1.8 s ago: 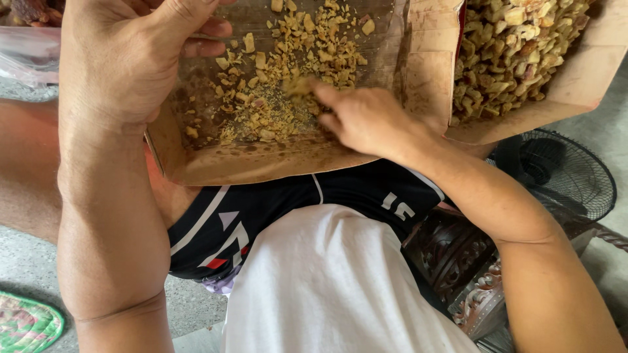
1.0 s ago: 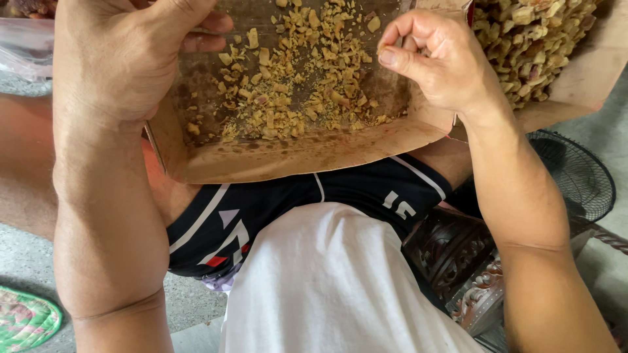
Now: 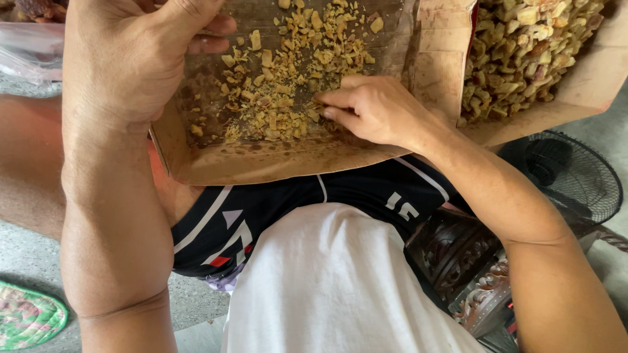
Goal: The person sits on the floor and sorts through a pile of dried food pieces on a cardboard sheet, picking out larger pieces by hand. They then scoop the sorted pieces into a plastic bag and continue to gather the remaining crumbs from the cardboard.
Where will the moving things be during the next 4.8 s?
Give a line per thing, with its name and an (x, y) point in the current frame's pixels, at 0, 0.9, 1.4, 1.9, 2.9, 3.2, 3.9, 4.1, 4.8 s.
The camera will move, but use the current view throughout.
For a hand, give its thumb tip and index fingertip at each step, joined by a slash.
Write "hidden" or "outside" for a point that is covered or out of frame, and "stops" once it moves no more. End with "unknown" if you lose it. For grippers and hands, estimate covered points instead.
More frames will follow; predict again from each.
large dried food piece: hidden (349, 88) (355, 33) (545, 31) hidden hidden hidden hidden hidden
small heap of yellow food crumbs: (285, 83) (295, 72) (295, 72) (295, 72) (295, 72) (295, 68) (278, 103) (282, 78) (257, 110)
left hand: outside outside (255, 34)/(255, 21) (282, 61)/(268, 46) outside outside unknown
right hand: (332, 109)/(327, 90) (358, 86)/(347, 97) (358, 48)/(358, 45) (552, 36)/(523, 59) outside outside (214, 93)/(168, 25) (206, 127)/(163, 89) (244, 117)/(220, 92)

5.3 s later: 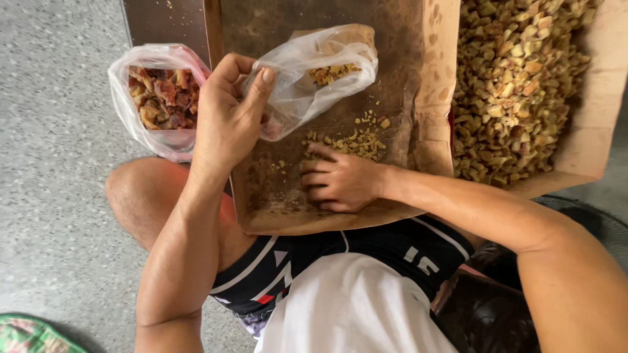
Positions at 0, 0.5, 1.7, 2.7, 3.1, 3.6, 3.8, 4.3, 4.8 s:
clear plastic bag of yellow crumbs: (319, 76) (336, 65) (317, 64) (322, 68) (332, 64) (330, 84) (326, 85) (331, 87) (341, 91)
small heap of yellow food crumbs: (348, 149) (362, 136) (347, 163) stops
left hand: (271, 71)/(269, 73) (307, 82)/(302, 63) (306, 83)/(304, 69) (289, 74)/(287, 71) (287, 70)/(284, 67) (286, 77)/(283, 78) (285, 77)/(285, 79) (305, 82)/(304, 85) (306, 83)/(304, 86)
right hand: (323, 205)/(304, 194) (331, 176)/(324, 168) (335, 21)/(336, 23) (359, 66)/(359, 62) (423, 53)/(417, 50) (374, 98)/(369, 37) (365, 106)/(364, 51) (374, 68)/(369, 71) (380, 87)/(385, 88)

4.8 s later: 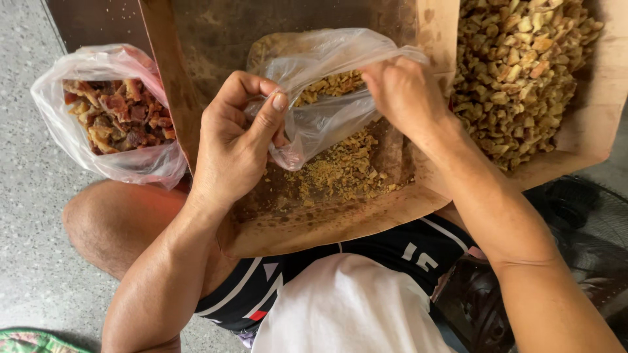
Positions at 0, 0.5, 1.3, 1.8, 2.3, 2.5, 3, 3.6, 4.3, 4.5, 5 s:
clear plastic bag of yellow crumbs: (324, 88) (317, 92) (298, 85) (302, 87) (299, 88) (304, 90) (300, 88) (296, 90) (308, 95) (304, 93) (293, 93)
left hand: (282, 99)/(280, 98) (273, 101)/(271, 101) (240, 83)/(241, 88) (249, 99)/(247, 100) (238, 98)/(239, 98) (250, 110)/(250, 108) (252, 105)/(252, 107) (254, 103)/(255, 107) (268, 107)/(266, 113) (265, 107)/(265, 112) (248, 99)/(249, 102)
right hand: (368, 75)/(373, 74) (349, 93)/(355, 87) (287, 94)/(286, 54) (314, 73)/(305, 73) (333, 83)/(328, 80) (340, 81)/(338, 69) (330, 93)/(325, 67) (314, 93)/(306, 86) (348, 94)/(342, 85) (334, 131)/(336, 117) (310, 66)/(315, 70)

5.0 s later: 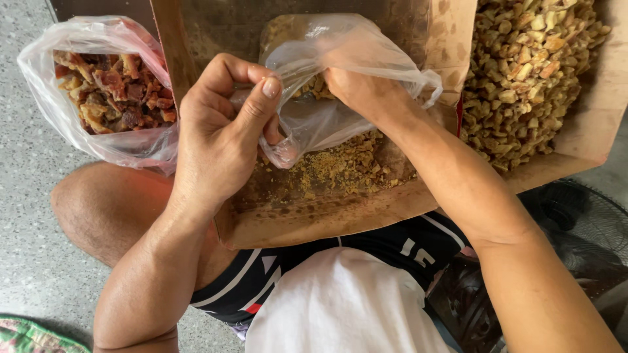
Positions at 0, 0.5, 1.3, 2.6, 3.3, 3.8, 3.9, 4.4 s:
clear plastic bag of yellow crumbs: (322, 80) (327, 87) (336, 79) (352, 82) (342, 93) (340, 94) (331, 93) (331, 95)
left hand: (274, 84)/(272, 87) (293, 96)/(290, 102) (289, 88)/(285, 91) (290, 87)/(289, 92) (287, 105)/(282, 106) (277, 93)/(273, 95) (277, 92)/(272, 98) (293, 105)/(288, 109)
right hand: (328, 51)/(331, 56) (358, 94)/(352, 107) (334, 86)/(343, 91) (386, 57)/(383, 63) (357, 125)/(351, 116) (357, 60)/(370, 63) (335, 51)/(343, 52) (380, 74)/(384, 83)

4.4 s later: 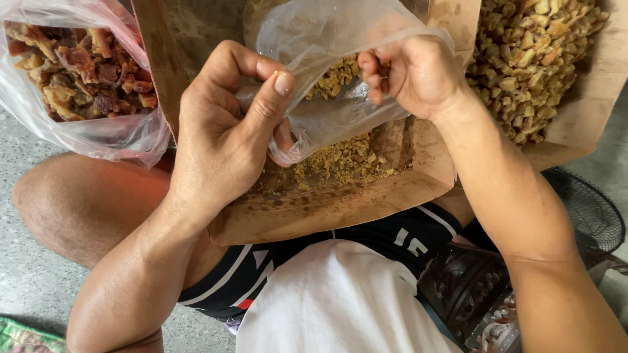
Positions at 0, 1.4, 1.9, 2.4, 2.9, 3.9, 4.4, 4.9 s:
clear plastic bag of yellow crumbs: (329, 71) (339, 78) (328, 80) (349, 77) (370, 78) (356, 59) (318, 64) (304, 62)
small heap of yellow food crumbs: (341, 159) (341, 159) (341, 159) (341, 159) (341, 159) (341, 159) (316, 160) (298, 158)
left hand: (287, 82)/(280, 88) (285, 74)/(280, 84) (290, 77)/(288, 74) (288, 66)/(283, 74) (306, 70)/(298, 79) outside/(245, 31) outside/(197, 29) outside
right hand: (375, 51)/(379, 61) (376, 68)/(398, 27) (361, 10)/(360, 29) (476, 75)/(479, 89) (427, 60)/(412, 63) (570, 87)/(560, 77) (339, 119)/(337, 112) (315, 148)/(301, 105)

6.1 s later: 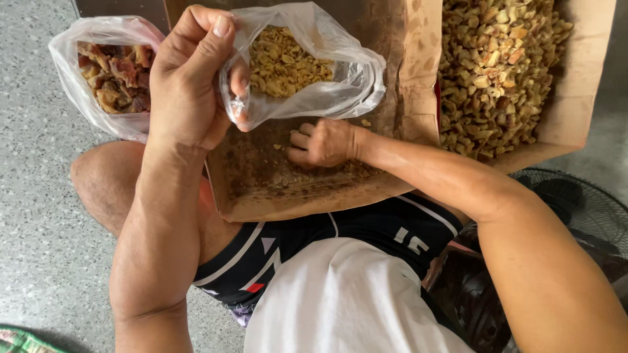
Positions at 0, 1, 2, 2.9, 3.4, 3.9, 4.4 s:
clear plastic bag of yellow crumbs: (294, 67) (280, 75) (272, 76) (264, 80) (275, 79) (276, 81) (272, 76)
small heap of yellow food crumbs: (309, 162) (325, 147) (325, 147) (317, 153) (317, 156) (306, 165) (306, 179)
left hand: (220, 27)/(233, 39) (236, 32)/(241, 46) (212, 35)/(224, 48) (195, 34)/(217, 51) (211, 35)/(232, 59) (211, 34)/(233, 60) (207, 34)/(226, 52)
right hand: (305, 158)/(295, 150) (245, 33)/(240, 35) (419, 175)/(413, 168) (368, 143)/(364, 135) (353, 135)/(337, 130) (302, 130)/(283, 127) (288, 179)/(269, 179)

